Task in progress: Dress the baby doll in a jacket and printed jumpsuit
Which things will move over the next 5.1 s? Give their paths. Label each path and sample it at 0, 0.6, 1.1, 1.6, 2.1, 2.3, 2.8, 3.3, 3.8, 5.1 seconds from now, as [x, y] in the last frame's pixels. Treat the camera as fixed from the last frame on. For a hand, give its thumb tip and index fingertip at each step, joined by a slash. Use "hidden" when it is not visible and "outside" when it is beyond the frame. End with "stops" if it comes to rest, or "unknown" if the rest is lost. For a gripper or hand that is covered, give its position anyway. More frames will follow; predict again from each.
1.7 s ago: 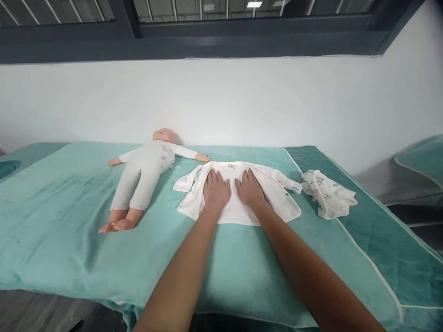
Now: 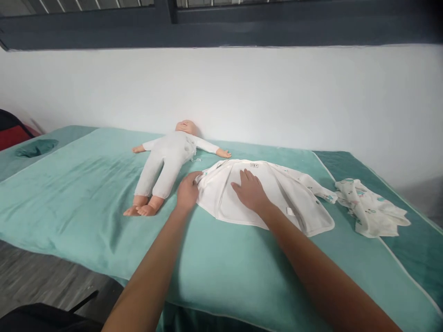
left hand: [195, 183]/[202, 174] [200, 178]/[204, 169] [192, 164]/[191, 161] [206, 168]/[209, 164] [212, 174]/[213, 168] [211, 174]/[212, 167] [210, 171]/[210, 165] [210, 170]/[210, 166] [209, 171]/[210, 167] [212, 170]/[216, 172]

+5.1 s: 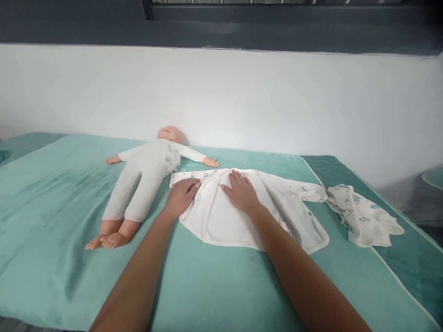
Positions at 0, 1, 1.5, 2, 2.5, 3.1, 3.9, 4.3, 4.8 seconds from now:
left hand: [199, 184]/[203, 185] [208, 195]/[200, 200] [213, 197]/[209, 200] [236, 232]/[238, 222] [230, 221]/[230, 221] [223, 215]/[230, 209] [177, 193]/[186, 188] [204, 208]/[212, 207] [177, 227]/[184, 222]
right hand: [225, 186]/[231, 175] [235, 185]/[234, 176] [227, 179]/[228, 176] [229, 185]/[228, 179] [238, 179]/[237, 177] [234, 180]/[234, 176] [204, 185]/[207, 173] [216, 194]/[224, 180] [220, 265]/[212, 232]

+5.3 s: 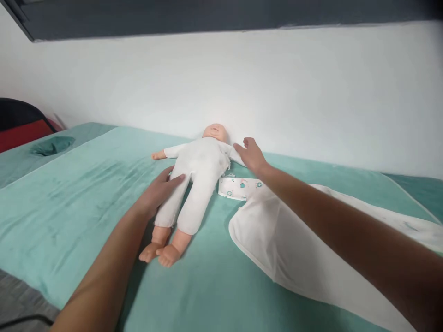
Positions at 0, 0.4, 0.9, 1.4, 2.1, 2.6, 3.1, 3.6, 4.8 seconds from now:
baby doll with white cloth body: [201, 162] [203, 163] [362, 203] [355, 217] [361, 227] [380, 233] [370, 229] [384, 232] [345, 211]
white printed baby jacket: [322, 242] [322, 242] [322, 242] [322, 242] [305, 231] [312, 234] [311, 233] [310, 231] [379, 253]
left hand: [185, 174]/[183, 168] [196, 166]/[203, 169] [390, 240]/[341, 205] [311, 213]/[309, 216] [274, 196]/[271, 194] [260, 189]/[258, 188] [264, 188]/[263, 190] [269, 187]/[264, 185] [331, 170]/[321, 179]
right hand: [234, 146]/[243, 140] [219, 136]/[229, 137] [348, 151]/[340, 146] [332, 167]/[328, 155] [282, 186]/[284, 179] [287, 193]/[293, 191] [284, 194]/[292, 194] [327, 181]/[322, 173] [406, 204]/[379, 181]

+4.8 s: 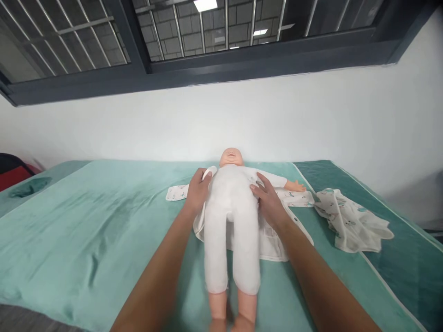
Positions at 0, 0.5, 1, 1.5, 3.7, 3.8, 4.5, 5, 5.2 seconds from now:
baby doll with white cloth body: [231, 196] [230, 199] [231, 197] [223, 194] [221, 197] [223, 197] [225, 202] stops
white printed baby jacket: [242, 218] [240, 216] [237, 214] [246, 216] [248, 206] [248, 206] [227, 202] stops
left hand: [211, 173]/[211, 179] [230, 184]/[232, 190] [227, 180]/[229, 174] [271, 184]/[273, 176] [259, 184]/[261, 178] [258, 183]/[261, 179] [217, 175]/[222, 173] [200, 192]/[204, 189] [199, 193]/[203, 192]
right hand: [250, 185]/[257, 173] [244, 191]/[248, 178] [243, 194]/[248, 179] [243, 200]/[245, 180] [264, 185]/[257, 174] [259, 193]/[253, 175] [252, 193]/[244, 185] [235, 237]/[234, 207] [249, 238]/[247, 219]

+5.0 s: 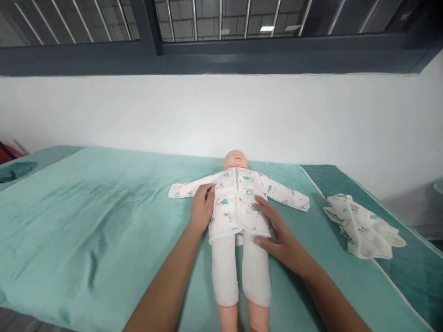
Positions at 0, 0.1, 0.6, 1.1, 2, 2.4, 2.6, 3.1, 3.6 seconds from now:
left hand: [213, 189]/[216, 186] [210, 190]/[215, 189] [198, 196]/[204, 189] [178, 197]/[178, 187] [173, 200]/[179, 190] [189, 199]/[196, 193] [197, 199]/[203, 195] stops
right hand: [255, 239]/[255, 207] [269, 240]/[267, 220] [287, 226]/[287, 221] [300, 197]/[303, 192] unknown

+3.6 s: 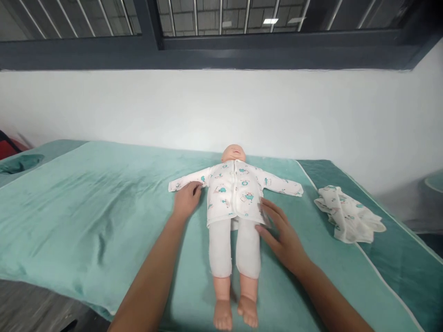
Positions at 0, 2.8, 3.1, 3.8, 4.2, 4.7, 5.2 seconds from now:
baby doll with white cloth body: [235, 190] [242, 180] [242, 179] [243, 184] stops
white printed baby jacket: [235, 191] [242, 178] stops
left hand: [199, 188]/[203, 186] [225, 172]/[230, 172] [224, 175]/[228, 175] [231, 204]/[232, 190] [226, 197]/[229, 191] [235, 207]/[238, 189] [230, 195]/[232, 192]

